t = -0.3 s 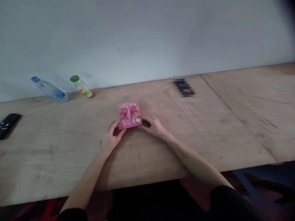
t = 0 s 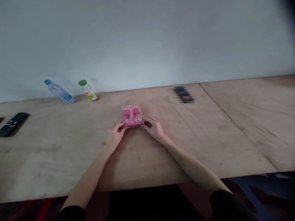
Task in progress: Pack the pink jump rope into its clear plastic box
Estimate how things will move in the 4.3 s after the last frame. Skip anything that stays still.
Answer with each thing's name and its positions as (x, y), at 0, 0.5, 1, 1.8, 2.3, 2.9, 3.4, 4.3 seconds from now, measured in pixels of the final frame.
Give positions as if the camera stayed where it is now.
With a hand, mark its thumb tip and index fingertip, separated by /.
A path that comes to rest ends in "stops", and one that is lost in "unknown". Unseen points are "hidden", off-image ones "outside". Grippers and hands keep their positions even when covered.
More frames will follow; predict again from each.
pink jump rope: (132, 115) (130, 115) (130, 114) (133, 105) (135, 94) stops
clear plastic box with pink card: (133, 117) (130, 117) (130, 116) (133, 107) (135, 96) stops
left hand: (126, 127)/(124, 124) (123, 127)/(121, 121) (121, 126)/(121, 124) (125, 118)/(124, 117) (131, 110)/(127, 106) (140, 149)/(138, 127) stops
right hand: (141, 124)/(141, 119) (142, 125)/(140, 119) (143, 125)/(142, 128) (143, 117)/(144, 121) (141, 109)/(141, 113) (140, 150)/(137, 126) stops

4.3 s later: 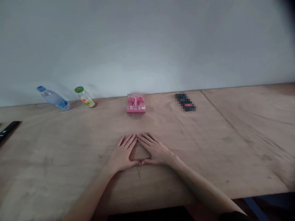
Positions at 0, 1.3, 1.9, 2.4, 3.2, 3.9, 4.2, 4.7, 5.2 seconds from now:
pink jump rope: (136, 102) (136, 104) (138, 124) (138, 126) (138, 125) (136, 126) (139, 135) (142, 138) (141, 148)
clear plastic box with pink card: (136, 104) (136, 105) (139, 127) (140, 129) (139, 131) (137, 131) (142, 136) (144, 135) (142, 145)
left hand: (141, 164)/(139, 138) (133, 111)/(126, 106) (133, 135)/(129, 130) (131, 138)/(126, 128) (135, 149)/(133, 129) (132, 115)/(131, 110) (124, 138)/(121, 133) (142, 147)/(133, 123) (136, 160)/(143, 129)
right hand: (140, 166)/(136, 138) (138, 111)/(142, 100) (147, 132)/(146, 123) (153, 135)/(152, 133) (147, 141)/(144, 134) (155, 136)/(159, 144) (153, 142)/(155, 144) (151, 139)/(148, 134) (142, 157)/(138, 148)

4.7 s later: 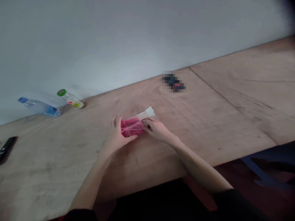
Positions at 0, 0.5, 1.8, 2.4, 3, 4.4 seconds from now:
pink jump rope: (131, 128) (130, 137) (127, 141) (132, 134) (132, 130) (127, 124)
clear plastic box with pink card: (135, 124) (133, 134) (128, 139) (115, 132) (110, 126) (83, 128)
left hand: (135, 135)/(122, 115) (131, 149)/(133, 119) (134, 151)/(131, 133) (121, 145)/(119, 128) (111, 132)/(108, 121) (120, 123)/(117, 119)
right hand: (143, 126)/(139, 123) (136, 144)/(131, 138) (138, 150)/(134, 146) (140, 144)/(137, 139) (141, 139)/(139, 136) (138, 120)/(138, 124)

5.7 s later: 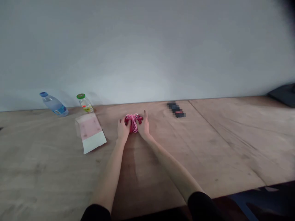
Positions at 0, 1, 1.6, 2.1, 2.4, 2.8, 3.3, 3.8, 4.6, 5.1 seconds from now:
pink jump rope: (134, 123) (135, 122) (135, 122) (135, 122) (135, 122) (135, 123) (134, 122) (132, 122) (149, 122) (136, 145)
clear plastic box with pink card: (90, 131) (90, 131) (90, 131) (90, 131) (90, 131) (90, 131) (90, 131) (91, 131) (123, 141) (120, 140)
left hand: (129, 120)/(127, 116) (139, 159)/(137, 138) (140, 169)/(137, 140) (139, 160)/(138, 141) (138, 158)/(138, 141) (129, 135)/(125, 124) (133, 141)/(129, 131) (83, 135)/(79, 130) (114, 143)/(110, 137) (107, 136)/(103, 132)
right hand: (138, 120)/(142, 110) (139, 158)/(137, 136) (139, 170)/(135, 141) (139, 161)/(135, 142) (140, 156)/(135, 143) (145, 127)/(143, 123) (128, 128)/(133, 120) (128, 131)/(130, 124) (148, 133)/(146, 123) (140, 157)/(134, 147)

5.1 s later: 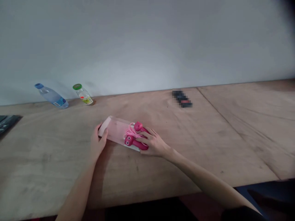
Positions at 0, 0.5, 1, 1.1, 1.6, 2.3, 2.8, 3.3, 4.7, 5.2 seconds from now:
pink jump rope: (136, 136) (132, 135) (125, 136) (120, 133) (122, 132) (126, 128) (130, 128) (130, 126) (132, 126) (131, 123)
clear plastic box with pink card: (120, 132) (117, 132) (116, 132) (117, 131) (119, 132) (129, 128) (131, 134) (132, 133) (133, 128) (132, 126)
left hand: (107, 128)/(103, 124) (107, 129)/(104, 124) (107, 129)/(104, 124) (108, 130)/(103, 124) (108, 130)/(102, 125) (121, 138)/(114, 125) (117, 126)/(112, 122) (120, 139)/(118, 123) (127, 141)/(123, 126) (127, 139)/(126, 130)
right hand: (141, 148)/(134, 139) (136, 145)/(130, 137) (126, 147)/(121, 136) (123, 145)/(119, 133) (134, 136)/(136, 124) (141, 119)/(144, 113) (141, 151)/(140, 137) (151, 130)/(147, 127) (143, 136)/(142, 125) (140, 135)/(141, 129)

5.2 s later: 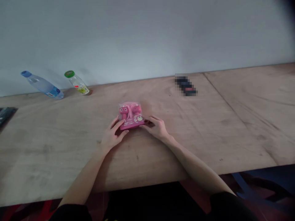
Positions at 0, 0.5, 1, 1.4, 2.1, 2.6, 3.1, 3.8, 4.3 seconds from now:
pink jump rope: (130, 114) (130, 111) (130, 96) (130, 93) stops
clear plastic box with pink card: (131, 116) (131, 114) (131, 98) (131, 95) stops
left hand: (126, 129)/(125, 120) (127, 127)/(125, 119) (128, 106)/(126, 101) (128, 113)/(122, 99) (138, 147)/(137, 125) (138, 146)/(138, 125) (139, 146)/(138, 126) (138, 143)/(139, 127) (127, 108)/(125, 103)
right hand: (140, 125)/(141, 119) (141, 125)/(139, 117) (140, 104)/(139, 99) (140, 109)/(146, 92) (139, 151)/(134, 126) (138, 148)/(135, 126) (138, 147)/(134, 125) (139, 141)/(135, 125) (140, 106)/(141, 97)

